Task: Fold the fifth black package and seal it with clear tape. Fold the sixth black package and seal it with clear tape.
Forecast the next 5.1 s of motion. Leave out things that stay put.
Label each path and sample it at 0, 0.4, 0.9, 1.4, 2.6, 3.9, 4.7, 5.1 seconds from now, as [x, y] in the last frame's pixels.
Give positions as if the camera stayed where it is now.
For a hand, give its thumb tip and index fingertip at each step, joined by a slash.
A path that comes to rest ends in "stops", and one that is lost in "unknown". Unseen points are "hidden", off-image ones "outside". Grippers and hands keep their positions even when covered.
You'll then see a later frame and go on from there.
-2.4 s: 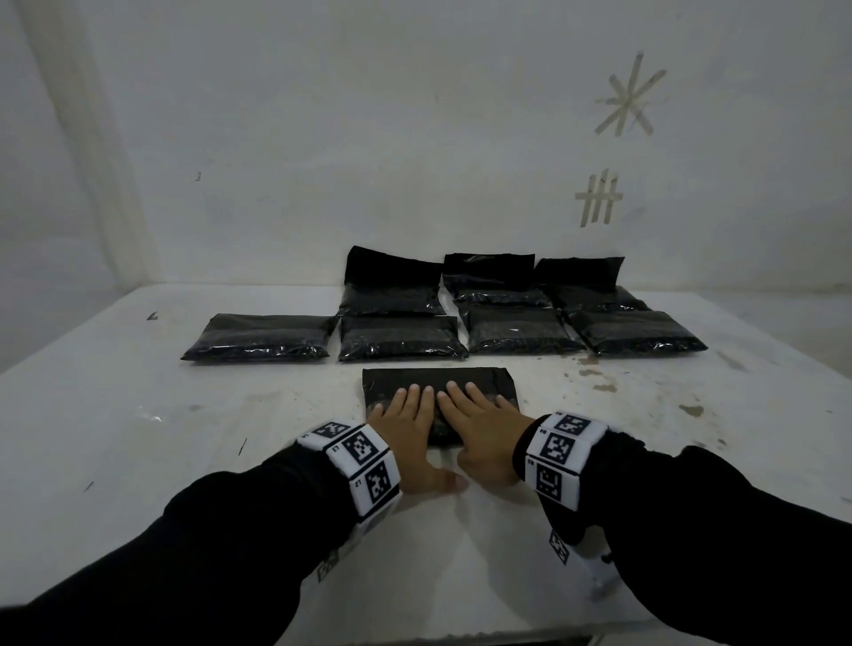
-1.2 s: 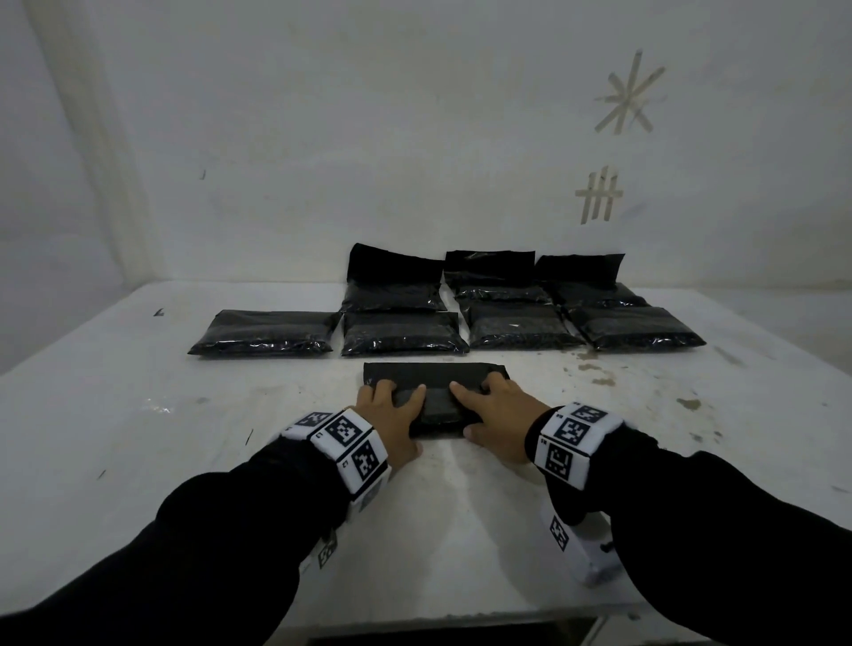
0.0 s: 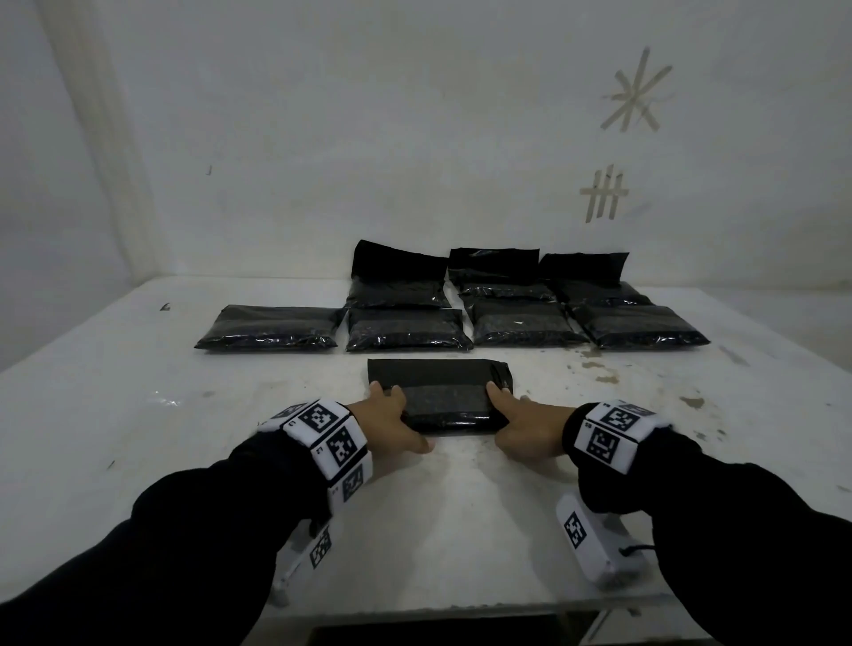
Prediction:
black plastic package: [441, 396] [441, 397] [440, 398] [439, 395] [292, 253] [292, 285] stops
black plastic package: [398, 280] [398, 280] [398, 280] [398, 280] [398, 280] [401, 292] [419, 265] [458, 362]
left hand: [430, 443]/[392, 385] [428, 456]/[396, 386] [426, 438]/[397, 382] [406, 420]/[382, 404] [254, 266]/[250, 257] [374, 284]/[362, 287] [386, 273]/[375, 231] [423, 368]/[414, 331]
right hand: [500, 440]/[493, 384] [505, 438]/[495, 382] [490, 435]/[497, 386] [483, 405]/[493, 409] [322, 263]/[328, 247] [414, 291]/[429, 286] [456, 275]/[455, 234] [505, 371]/[490, 322]

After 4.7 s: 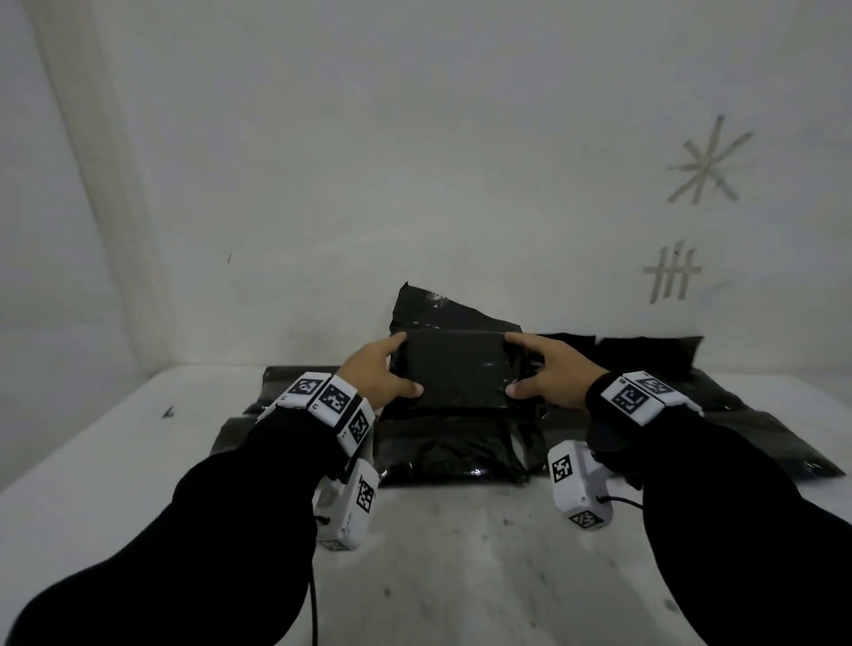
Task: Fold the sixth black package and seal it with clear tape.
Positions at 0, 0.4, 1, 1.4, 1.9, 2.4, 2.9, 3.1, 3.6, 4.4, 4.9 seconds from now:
black plastic package: [457, 362] [511, 501] [518, 552] [509, 548] [508, 537] [512, 531] [512, 529] [510, 531] stops
left hand: [420, 393]/[407, 334] [474, 554]/[457, 478] [458, 526]/[438, 540] [440, 527]/[433, 526] [437, 489]/[424, 476] [440, 472]/[448, 467] [447, 463]/[444, 459] [435, 462]/[436, 458] [442, 464]/[444, 470] [431, 453]/[436, 454] [429, 446]/[424, 448]
right hand: [507, 393]/[503, 336] [588, 554]/[557, 465] [598, 544]/[598, 499] [590, 527]/[608, 526] [590, 500]/[593, 496] [601, 472]/[593, 481] [596, 477]/[588, 483] [588, 478]/[576, 476] [593, 483]/[575, 485] [593, 465]/[603, 490] [596, 453]/[572, 456]

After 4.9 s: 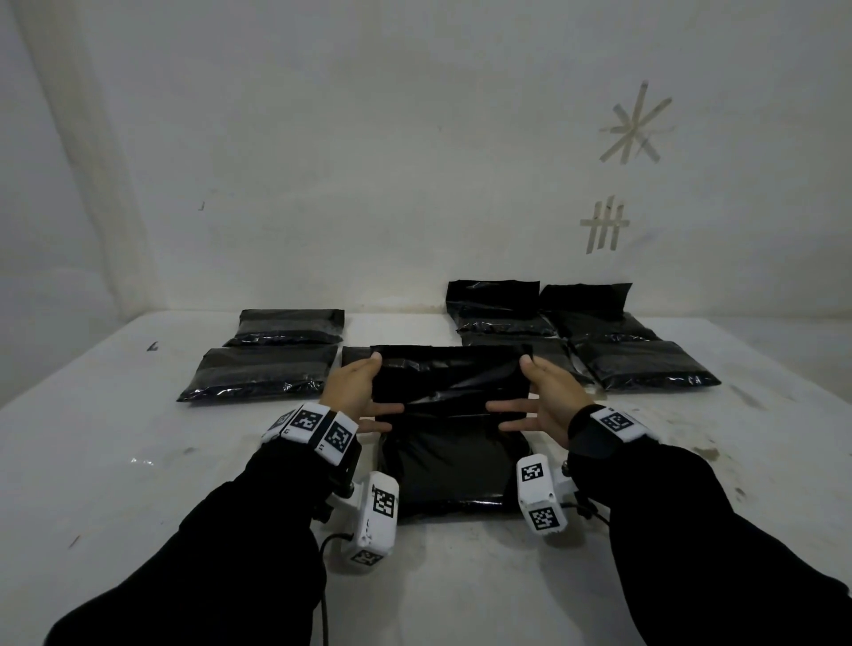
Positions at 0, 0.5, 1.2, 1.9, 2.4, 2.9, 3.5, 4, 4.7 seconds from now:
black plastic package: [453, 436] [452, 435] [454, 437] [462, 447] [466, 465] [467, 479] [467, 484] stops
left hand: [384, 351]/[382, 360] [382, 350]/[382, 360] [385, 354]/[392, 365] [401, 387]/[405, 393] [399, 417]/[395, 426] [400, 445]/[398, 447] [390, 493]/[402, 482] [394, 514]/[390, 509] [398, 513]/[410, 479]
right hand: [518, 355]/[501, 362] [520, 355]/[506, 359] [526, 365]/[507, 371] [518, 401]/[513, 391] [520, 429]/[522, 422] [533, 461]/[533, 451] [542, 480]/[535, 471] [539, 486]/[535, 477] [546, 487]/[542, 479]

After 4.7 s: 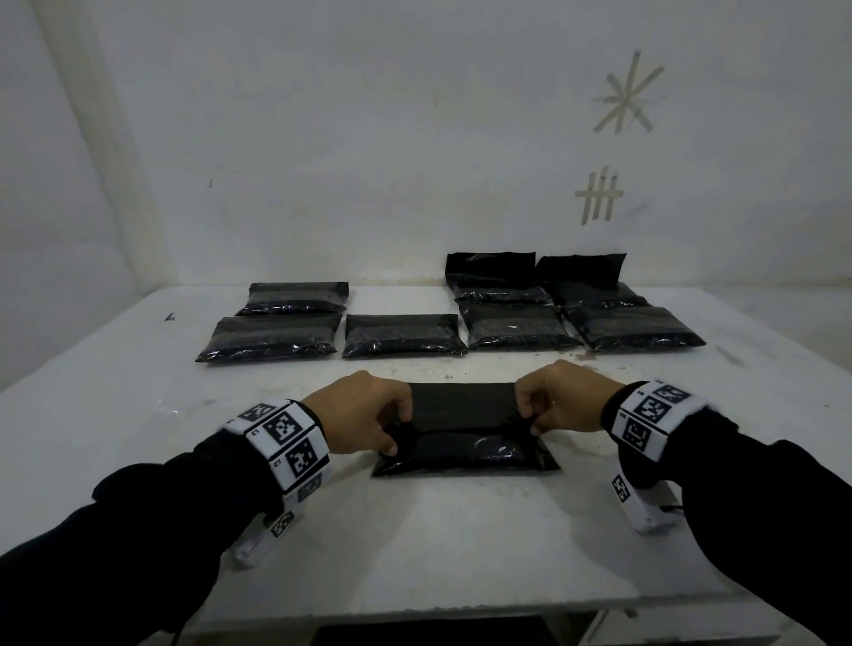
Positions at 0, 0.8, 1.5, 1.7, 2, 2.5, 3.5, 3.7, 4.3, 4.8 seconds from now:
black plastic package: [463, 429] [466, 431] [455, 396] [452, 396] [450, 395] [447, 396] [440, 396] [440, 396] [433, 395] [425, 395]
left hand: [397, 450]/[408, 422] [422, 463]/[450, 406] [412, 411]/[432, 385] [413, 415]/[433, 386] [421, 421]/[443, 386] [404, 412]/[441, 387] [393, 424]/[422, 393] [398, 419]/[422, 385] [281, 372]/[297, 355] [269, 397]/[289, 369]
right hand: [532, 430]/[527, 422] [516, 465]/[525, 428] [489, 417]/[478, 397] [497, 415]/[483, 400] [498, 417]/[461, 393] [479, 414]/[454, 394] [458, 414]/[428, 396] [463, 415]/[424, 388] [458, 399]/[412, 390] [450, 399]/[405, 391]

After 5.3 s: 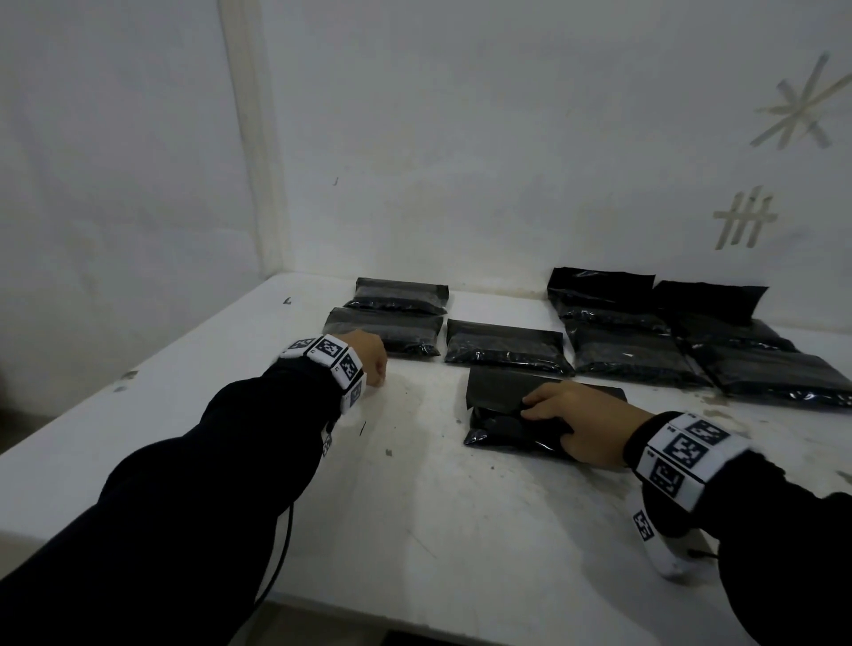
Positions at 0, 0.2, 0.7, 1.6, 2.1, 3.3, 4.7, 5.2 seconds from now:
clear tape strip: hidden [369, 393] [410, 386] [513, 366] [548, 375] [542, 396] [542, 416] [541, 421]
left hand: [383, 378]/[379, 378] [381, 368]/[380, 374] [398, 350]/[398, 346] [518, 263]/[518, 272] [493, 300]/[486, 305] [483, 368]/[478, 369] [475, 410]/[455, 386] [476, 411]/[455, 385]
right hand: [557, 423]/[510, 407] [548, 421]/[505, 406] [547, 425]/[507, 410] [559, 357]/[549, 406] [579, 431]/[589, 433] [614, 415]/[622, 417] [616, 430]/[621, 410] [616, 437]/[627, 413]

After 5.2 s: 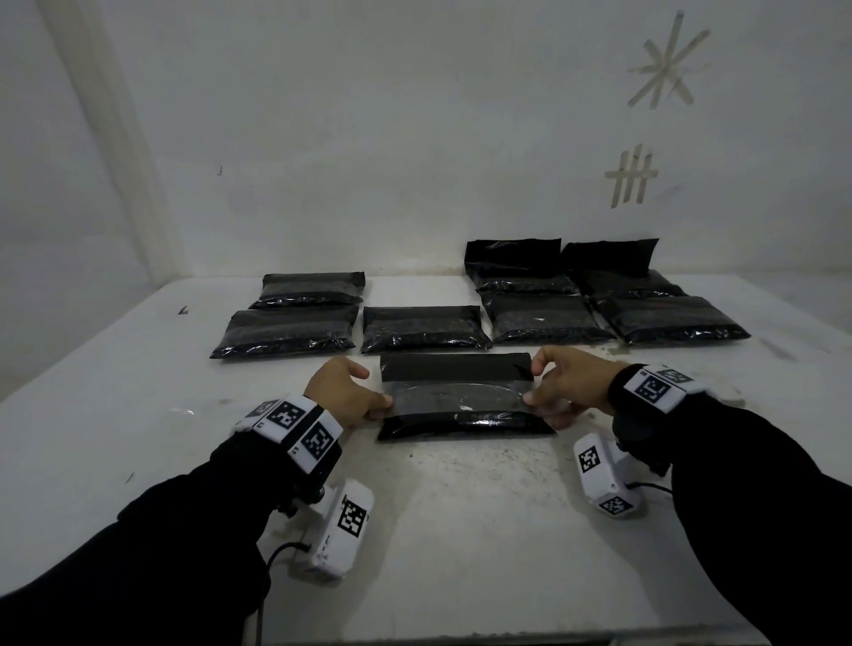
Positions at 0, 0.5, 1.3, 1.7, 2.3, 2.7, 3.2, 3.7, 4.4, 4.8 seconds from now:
black plastic package: [462, 398] [461, 397] [466, 399] [459, 398] [458, 401] [458, 400] [451, 397] [446, 399] stops
left hand: [392, 399]/[369, 376] [393, 386]/[369, 372] [397, 372]/[391, 376] [432, 413]/[419, 407] [420, 406]/[412, 401] [420, 411]/[413, 403] [409, 416]/[403, 398] [421, 436]/[380, 373] [447, 461]/[393, 376] [455, 451]/[392, 375]
right hand: [529, 402]/[537, 377] [522, 396]/[535, 380] [539, 371]/[537, 375] [502, 403]/[519, 415] [509, 428]/[514, 402] [509, 416]/[514, 395] [501, 423]/[500, 381] [493, 444]/[500, 375] [474, 457]/[489, 377] [465, 450]/[486, 376]

